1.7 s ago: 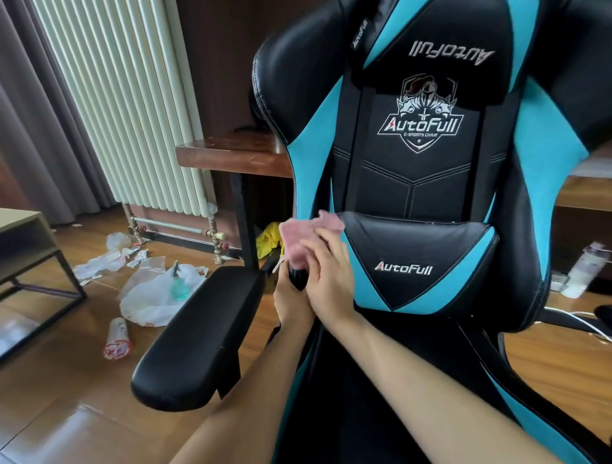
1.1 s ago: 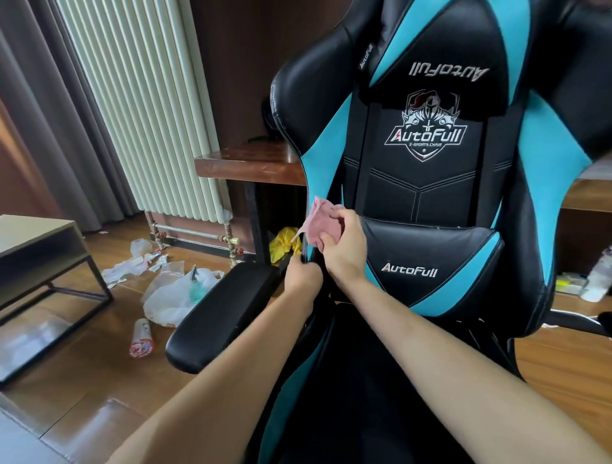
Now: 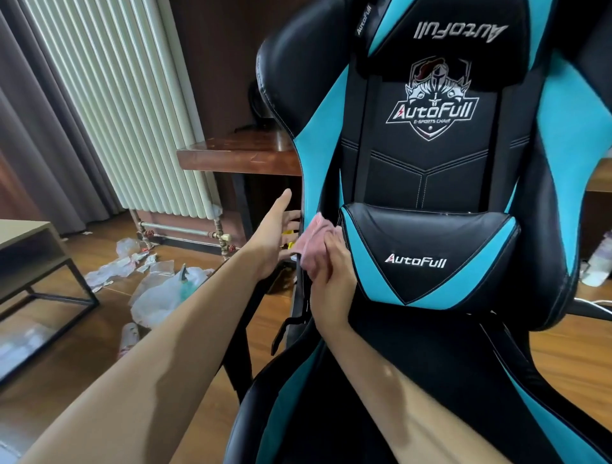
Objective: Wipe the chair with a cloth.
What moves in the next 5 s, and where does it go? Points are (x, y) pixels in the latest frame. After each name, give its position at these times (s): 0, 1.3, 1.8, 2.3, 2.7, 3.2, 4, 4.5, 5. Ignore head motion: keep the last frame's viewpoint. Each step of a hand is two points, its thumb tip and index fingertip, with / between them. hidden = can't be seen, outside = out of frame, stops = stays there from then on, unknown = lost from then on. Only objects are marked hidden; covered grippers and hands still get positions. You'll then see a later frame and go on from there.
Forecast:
pink cloth: (315, 241) (326, 181) (313, 133) (292, 46) (302, 133) (301, 123) (330, 123) (328, 201) (334, 213)
left hand: (290, 190)/(308, 215) (291, 186)/(315, 215) (289, 190)/(314, 208) (286, 190)/(310, 196) (291, 190)/(308, 193) (286, 151)/(310, 149) (286, 158)/(312, 158) (280, 161)/(308, 162) (321, 171)/(327, 165)
right hand: (324, 254)/(324, 233) (331, 184)/(330, 165) (318, 147)/(318, 118) (301, 75)/(292, 28) (308, 147)/(301, 109) (302, 143)/(299, 99) (323, 129)/(326, 115) (315, 220)/(319, 194) (341, 228)/(334, 227)

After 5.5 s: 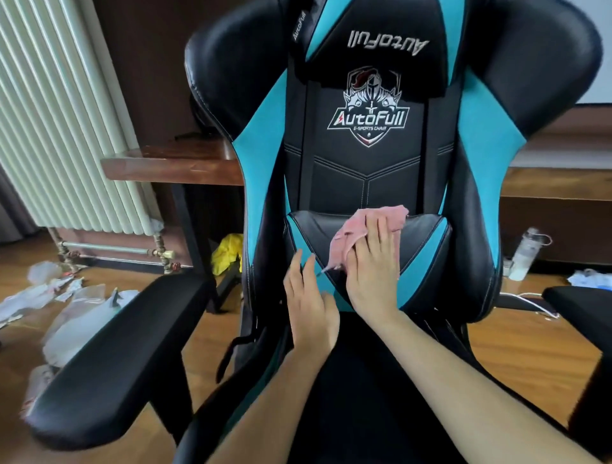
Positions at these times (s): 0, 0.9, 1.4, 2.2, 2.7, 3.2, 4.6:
pink cloth: (366, 232) (377, 235) (416, 227) (414, 256) (356, 273) (410, 287) (315, 296)
left hand: (318, 299)/(310, 261) (308, 304)/(289, 265) (301, 303)/(293, 264) (293, 283)/(293, 266) (291, 278)/(293, 263) (303, 282)/(291, 265) (288, 283)/(302, 271)
right hand: (362, 246)/(359, 222) (362, 249)/(369, 218) (405, 247)/(424, 217) (404, 290)/(413, 254) (377, 305)/(357, 273) (414, 302)/(423, 292) (316, 290)/(315, 295)

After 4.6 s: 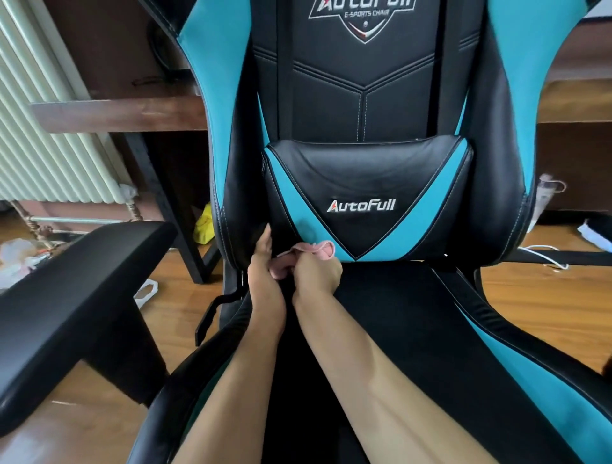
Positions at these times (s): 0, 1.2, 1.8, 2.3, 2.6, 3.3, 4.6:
pink cloth: (302, 256) (309, 260) (343, 235) (340, 135) (329, 137) (317, 123) (316, 154)
left hand: (267, 242)/(282, 225) (303, 275)/(303, 243) (348, 215)/(341, 215) (340, 107)/(338, 113) (334, 87)/(330, 81) (305, 75)/(291, 59) (316, 109)/(310, 101)
right hand: (302, 249)/(302, 256) (304, 233)/(321, 229) (356, 218)/(356, 214) (367, 129)/(359, 133) (367, 90)/(364, 88) (320, 52)/(304, 60) (334, 92)/(332, 91)

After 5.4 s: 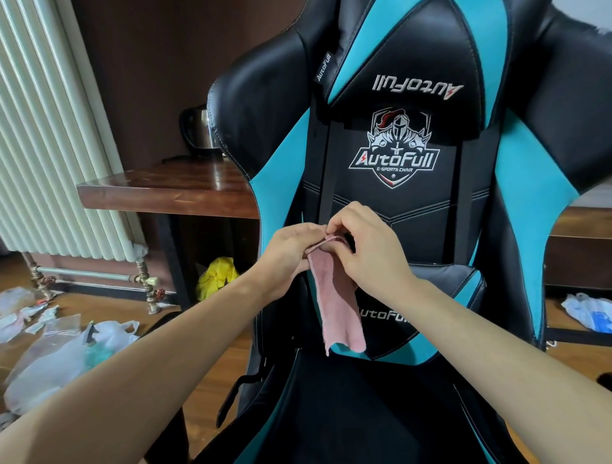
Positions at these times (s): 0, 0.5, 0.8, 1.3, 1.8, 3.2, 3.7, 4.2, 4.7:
pink cloth: (336, 294) (327, 291) (336, 291) (328, 288) (334, 282) (360, 266) (361, 209) (349, 188) (354, 187)
left hand: (322, 230)/(333, 237) (325, 226)/(334, 234) (321, 225)/(331, 233) (320, 228)/(325, 231) (307, 219)/(307, 223) (340, 247)/(343, 236) (334, 212)/(326, 203) (318, 202)/(307, 210) (310, 203)/(296, 206)
right hand: (328, 241)/(332, 235) (335, 232)/(338, 236) (338, 227)/(338, 232) (330, 234)/(333, 240) (374, 246)/(367, 251) (361, 265)/(370, 244) (380, 172)/(378, 180) (354, 197)/(359, 166) (362, 203)/(355, 186)

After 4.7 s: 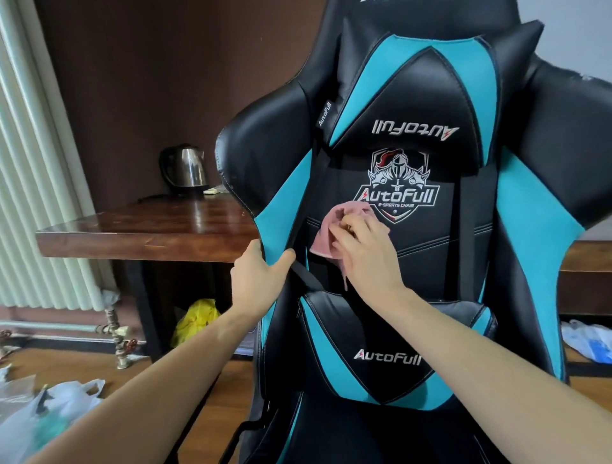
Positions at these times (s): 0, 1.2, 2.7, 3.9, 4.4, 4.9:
pink cloth: (338, 230) (327, 184) (315, 273) (348, 239) (365, 177) (356, 227)
left hand: (290, 248)/(276, 251) (287, 250)/(276, 251) (278, 270)/(251, 261) (294, 262)/(265, 251) (289, 255)/(262, 247) (288, 254)/(264, 244)
right hand: (347, 246)/(339, 228) (347, 199)/(328, 165) (335, 286)/(323, 279) (366, 252)/(351, 237) (386, 171)/(377, 164) (367, 237)/(364, 234)

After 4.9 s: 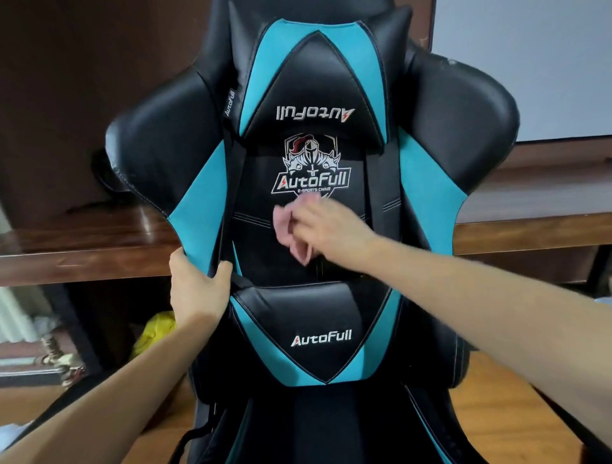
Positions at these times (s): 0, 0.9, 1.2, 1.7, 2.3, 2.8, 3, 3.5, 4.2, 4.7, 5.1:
pink cloth: (295, 225) (332, 171) (338, 254) (344, 206) (362, 173) (349, 165) (353, 233) (380, 194) (388, 180) (382, 197) (360, 228)
left hand: (222, 262)/(192, 253) (226, 260)/(192, 252) (233, 259)/(182, 245) (354, 304)/(333, 277) (359, 307)/(338, 282) (364, 317)/(335, 283) (362, 310)/(337, 276) (353, 307)/(337, 290) (360, 320)/(339, 300) (342, 327)/(327, 284) (319, 343)/(308, 291)
right hand: (307, 236)/(307, 231) (350, 190)/(341, 177) (346, 268)/(341, 279) (349, 221)/(340, 216) (376, 185)/(373, 183) (366, 177)/(364, 172) (367, 243)/(359, 237) (384, 214)/(385, 196) (384, 185)/(377, 187) (394, 211)/(386, 184) (367, 245)/(355, 252)

